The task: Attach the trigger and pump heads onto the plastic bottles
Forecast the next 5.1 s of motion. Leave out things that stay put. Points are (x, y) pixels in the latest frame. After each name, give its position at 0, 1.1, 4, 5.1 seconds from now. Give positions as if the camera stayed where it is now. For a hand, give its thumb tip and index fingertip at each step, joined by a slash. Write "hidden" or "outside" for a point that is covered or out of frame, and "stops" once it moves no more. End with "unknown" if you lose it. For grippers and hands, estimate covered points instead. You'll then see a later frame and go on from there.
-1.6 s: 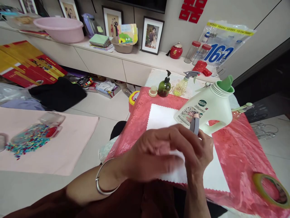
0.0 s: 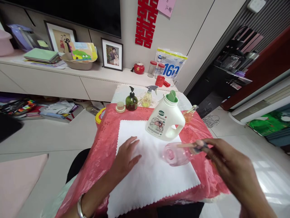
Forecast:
pink spray bottle with grey trigger: (179, 154) (195, 125) stops
yellow translucent bottle: (146, 100) (146, 100) (134, 153) (139, 155)
grey spray head with green trigger: (152, 89) (152, 89) (137, 140) (146, 146)
left hand: (140, 154)/(139, 142) (131, 147)/(131, 139) (134, 141)/(139, 141) (146, 160)/(143, 155)
right hand: (207, 149)/(202, 144) (203, 117)/(205, 116) unknown

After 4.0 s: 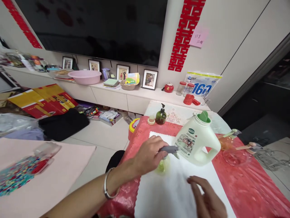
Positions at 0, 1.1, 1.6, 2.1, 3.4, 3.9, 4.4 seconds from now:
yellow translucent bottle: (163, 163) (164, 170) (164, 170) (164, 170) hidden (165, 171) (160, 164)
grey spray head with green trigger: (169, 150) (175, 159) (171, 159) (168, 158) (165, 165) (231, 163) (173, 170)
left hand: (166, 151)/(169, 152) (172, 176)/(170, 169) unknown

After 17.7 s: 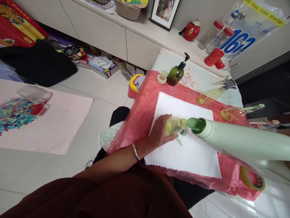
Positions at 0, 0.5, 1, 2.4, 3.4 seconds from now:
grey spray head with green trigger: (181, 136) (181, 136) (181, 136) (253, 149) (201, 124)
left hand: (177, 136)/(172, 116) (176, 134)/(169, 115) (177, 134)/(166, 114) (174, 133)/(167, 115) (177, 133)/(173, 121)

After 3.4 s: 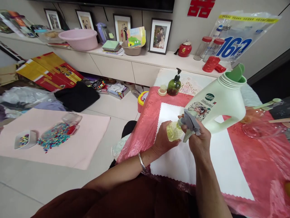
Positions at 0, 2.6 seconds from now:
grey spray head with green trigger: (190, 124) (178, 118)
right hand: (182, 124)/(182, 117) (175, 125)/(180, 121)

